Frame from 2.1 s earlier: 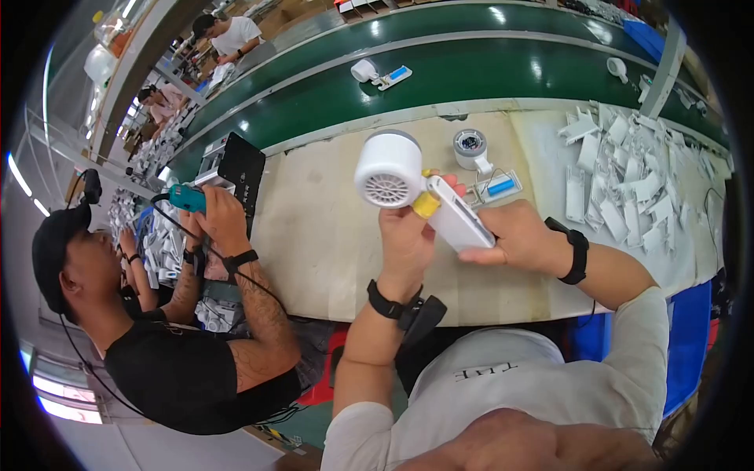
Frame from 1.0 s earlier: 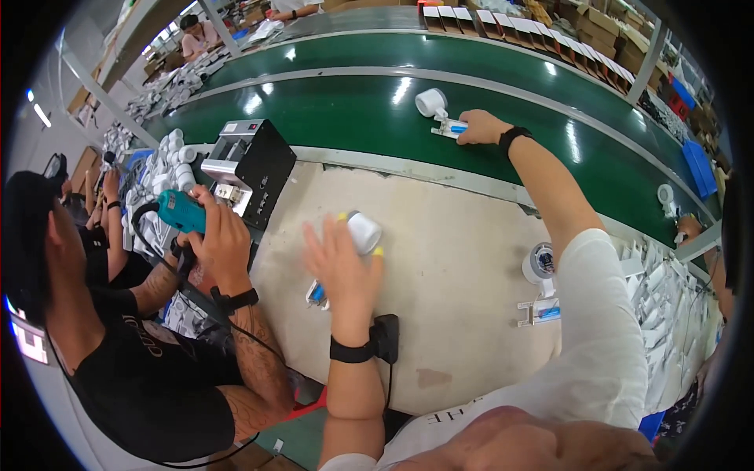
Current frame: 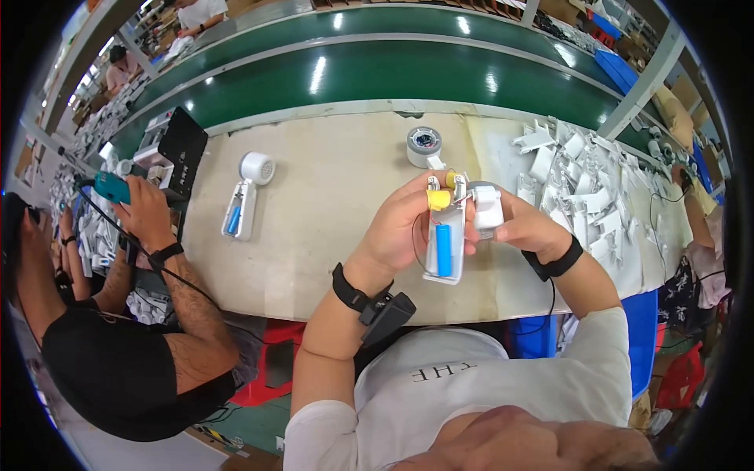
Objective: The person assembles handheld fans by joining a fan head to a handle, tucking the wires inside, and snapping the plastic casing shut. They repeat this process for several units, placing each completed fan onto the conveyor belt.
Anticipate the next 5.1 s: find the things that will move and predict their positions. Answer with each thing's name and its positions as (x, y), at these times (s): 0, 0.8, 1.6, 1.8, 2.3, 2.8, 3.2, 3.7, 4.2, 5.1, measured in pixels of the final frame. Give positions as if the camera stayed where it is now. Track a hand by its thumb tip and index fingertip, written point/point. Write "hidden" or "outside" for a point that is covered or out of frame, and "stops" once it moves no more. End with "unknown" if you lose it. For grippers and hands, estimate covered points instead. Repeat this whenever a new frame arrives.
white handheld fan: (459, 220) (475, 208) (479, 184) (439, 164) (435, 177) (422, 173) (428, 179) (412, 179) (414, 189) (394, 171)
white plastic handle cover: hidden hidden hidden (557, 212) (527, 198) (485, 184) (452, 196) (434, 205) (412, 216) (411, 213)
left hand: (439, 187)/(463, 183) (459, 226)/(457, 212) (453, 206)/(465, 204) (409, 176)/(428, 163) (430, 184)/(434, 171) (415, 179)/(419, 164) (418, 182)/(420, 168) (411, 188)/(409, 170) (390, 190)/(391, 162) (385, 169)/(384, 152)
right hand: (499, 235)/(460, 191) (511, 217)/(517, 162) (523, 188)/(507, 155) (556, 227)/(561, 197) (517, 212)/(518, 171) (485, 188)/(488, 151) (449, 208)/(449, 159) (417, 211)/(423, 162) (432, 240)/(441, 216) (436, 257)/(434, 237)

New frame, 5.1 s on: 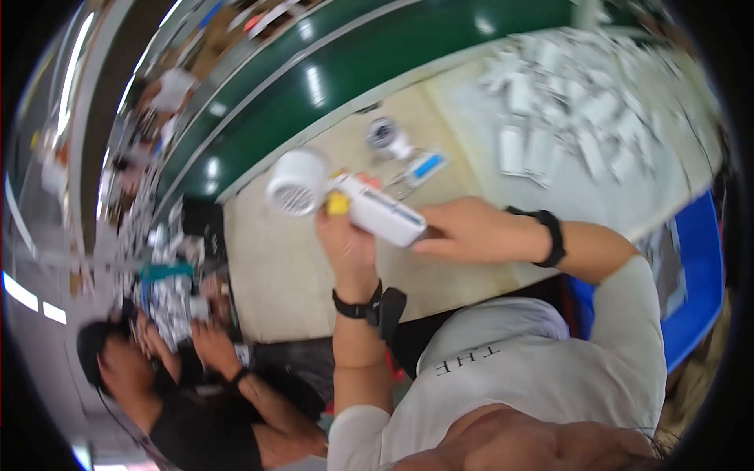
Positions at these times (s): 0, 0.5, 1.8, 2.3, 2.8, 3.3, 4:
white handheld fan: (338, 197) (280, 225) (273, 244) stops
white handheld fan: (401, 151) (405, 153) (420, 182) (438, 183) (432, 178) (439, 186) (403, 189)
left hand: (337, 193)/(338, 173) (282, 239)/(265, 232) (369, 177)/(396, 157) (384, 181)/(413, 165) (402, 195)/(409, 180) (431, 212)/(420, 199) (396, 204)/(406, 190)
right hand: (421, 252)/(419, 230) (381, 147)/(375, 118) (444, 193)/(416, 123) (459, 180)/(424, 133) (479, 168)/(438, 153) (473, 197)/(424, 152) (465, 134)/(458, 109)

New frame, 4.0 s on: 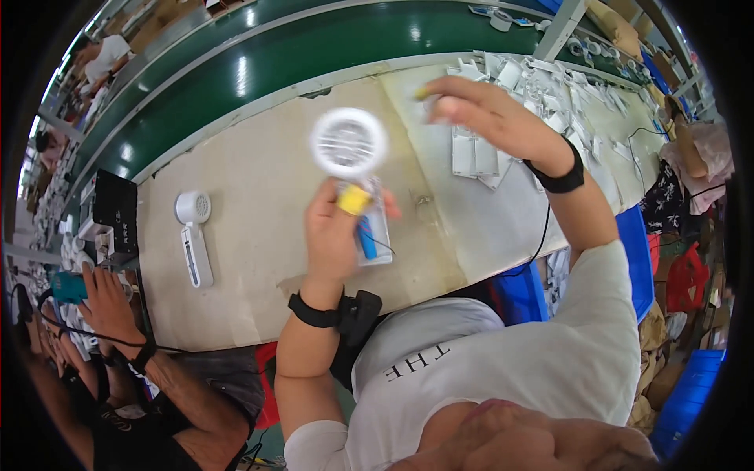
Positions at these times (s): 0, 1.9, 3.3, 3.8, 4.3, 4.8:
white handheld fan: (356, 177) (272, 192) (218, 216) stops
white handheld fan: (495, 18) (495, 18) (434, 5) (294, 167) (358, 190) (362, 203)
white plastic handle cover: (485, 153) (346, 196) hidden hidden hidden hidden
left hand: (357, 189)/(366, 176) (287, 189)/(284, 160) (251, 206)/(239, 186) (286, 151)/(341, 143) (350, 173)/(359, 164) (373, 198)/(361, 192)
right hand: (441, 127)/(431, 103) (363, 201)/(369, 184) (445, 25)/(435, 2) (413, 128)/(367, 126) (419, 178)/(406, 120) (427, 181)/(408, 125)

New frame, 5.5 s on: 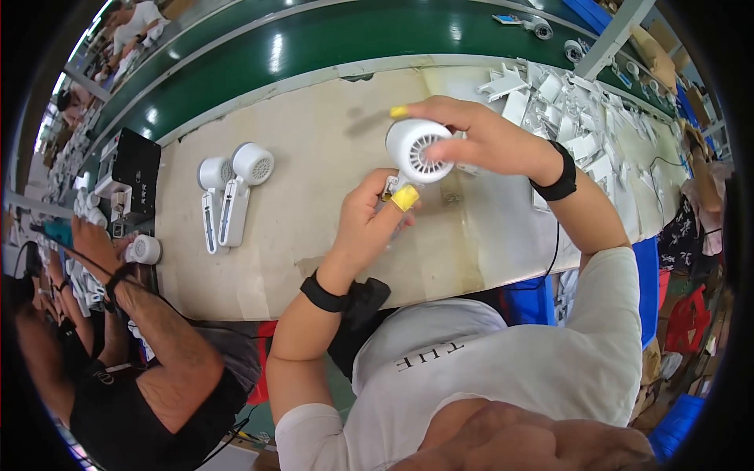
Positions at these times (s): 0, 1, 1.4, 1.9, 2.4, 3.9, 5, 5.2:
white handheld fan: (409, 168) (331, 157) (319, 171) (271, 244) (267, 185) (262, 188) stops
white handheld fan: (528, 25) (528, 25) (528, 25) (528, 25) (492, 13) (408, 171) stops
white plastic handle cover: hidden (384, 161) (371, 176) (349, 259) hidden hidden hidden hidden
left hand: (403, 192)/(407, 186) (339, 155)/(345, 138) (336, 167)/(329, 141) (279, 255)/(280, 188) (260, 209)/(247, 193) (369, 143)/(391, 140) (405, 185)/(396, 175) (417, 199)/(405, 182)
right hand: (435, 162)/(407, 119) (400, 178)/(387, 134) (384, 185)/(377, 146) (393, 264)/(413, 222) (501, 34)/(492, 18) (458, 189)/(448, 107) (461, 165)/(443, 96) (456, 174)/(414, 116)

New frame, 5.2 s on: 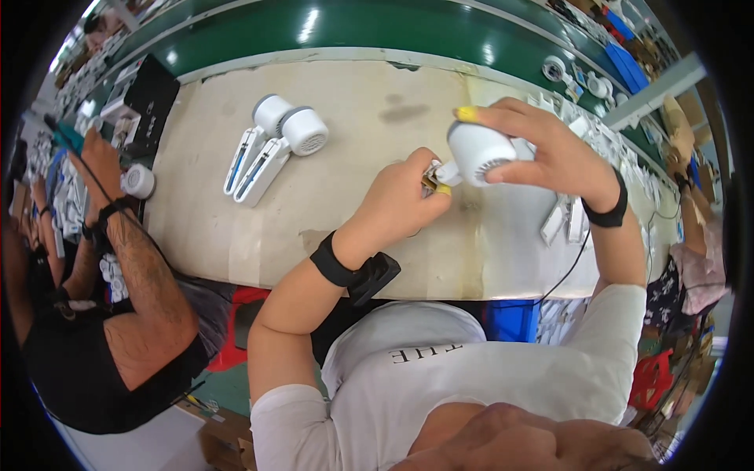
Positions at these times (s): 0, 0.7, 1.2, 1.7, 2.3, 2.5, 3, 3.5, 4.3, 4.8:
white handheld fan: (462, 162) (433, 126) (409, 131) (387, 129) (356, 173) (352, 170) (314, 162) (303, 164) stops
white handheld fan: (561, 75) (561, 75) (561, 75) (561, 75) (561, 75) (561, 75) (514, 50) (487, 49) (469, 198) (487, 175)
white plastic handle cover: hidden (565, 208) (540, 199) (417, 145) (395, 200) (399, 220) hidden hidden hidden hidden
left hand: (446, 196)/(435, 176) (405, 140)/(420, 127) (403, 138)/(412, 124) (385, 136)/(390, 118) (334, 186)/(345, 135) (352, 201)/(360, 148) (304, 187)/(295, 162) (425, 127)/(395, 63) (450, 169)/(468, 162) (442, 177)/(454, 165)
right hand: (495, 181)/(470, 116) (542, 214)/(558, 196) (533, 210)/(518, 186) (427, 167)/(426, 119) (430, 221)/(434, 190) (419, 248)/(435, 219) (503, 60)/(503, 31) (486, 30)/(479, 21) (473, 206)/(470, 140) (506, 189)/(518, 136)

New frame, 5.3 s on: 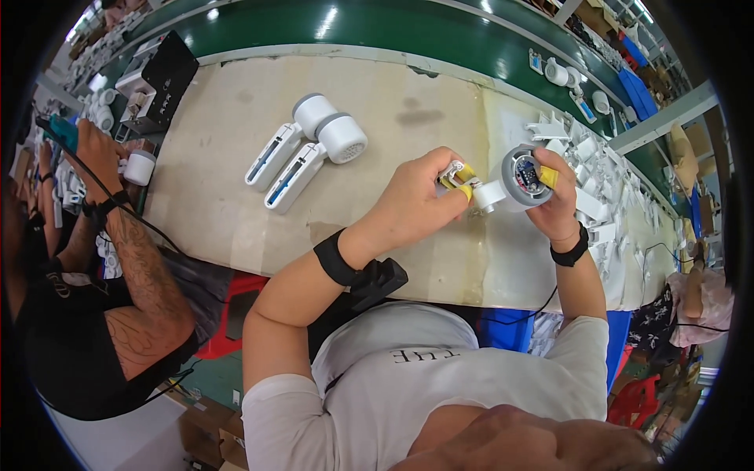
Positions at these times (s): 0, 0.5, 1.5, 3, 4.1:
white handheld fan: (495, 188) (503, 183) (470, 154) (442, 154) (454, 191)
white plastic handle cover: hidden hidden (558, 217) (481, 187) (439, 237)
left hand: (460, 197)/(466, 181) (459, 211)/(452, 186) (445, 162)/(458, 151) (424, 163)/(429, 137) (433, 212)/(439, 186)
right hand: (513, 187)/(534, 167) (522, 207)/(505, 151) (560, 240)/(569, 213) (474, 201)/(491, 149) (452, 254)/(457, 237)

